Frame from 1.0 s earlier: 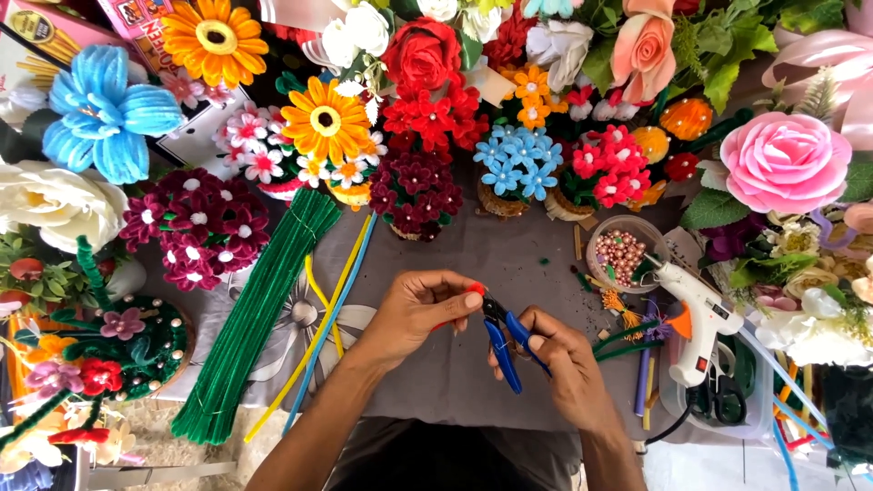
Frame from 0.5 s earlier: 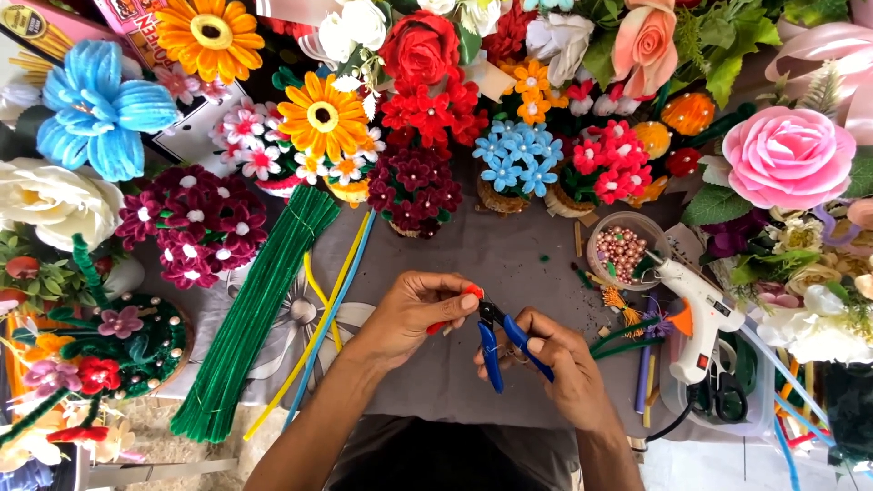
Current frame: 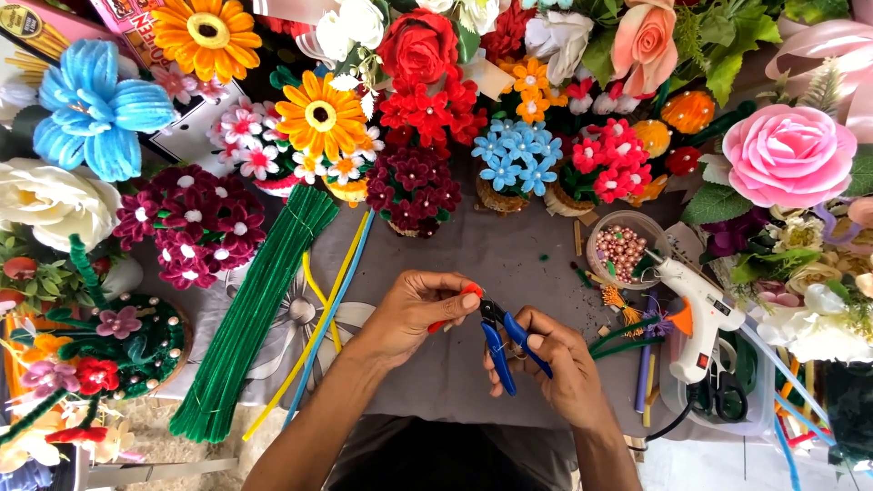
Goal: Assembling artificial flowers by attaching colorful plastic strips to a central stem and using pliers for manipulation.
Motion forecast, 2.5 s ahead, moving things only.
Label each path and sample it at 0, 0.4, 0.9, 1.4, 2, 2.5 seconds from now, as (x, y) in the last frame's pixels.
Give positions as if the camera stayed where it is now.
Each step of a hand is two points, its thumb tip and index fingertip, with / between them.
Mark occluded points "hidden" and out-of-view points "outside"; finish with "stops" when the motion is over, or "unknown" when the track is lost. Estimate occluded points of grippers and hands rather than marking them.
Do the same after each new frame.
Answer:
blue-handled cutting pliers: (503, 336) (509, 341) (513, 339) (521, 312) (539, 308) (579, 318)
bunch of red pipe cleaner pieces: (457, 306) (463, 309) (462, 306) (475, 288) (493, 283) (483, 264)
left hand: (475, 302)/(482, 297) (484, 305)/(488, 301) (485, 299)/(490, 296) (473, 261)/(488, 251) (499, 283)/(500, 277) (483, 259)/(484, 251)
right hand: (526, 333)/(505, 352) (520, 325)/(486, 361) (522, 321)/(489, 358) (483, 335)/(492, 321) (501, 317)/(510, 321) (538, 322)/(544, 328)

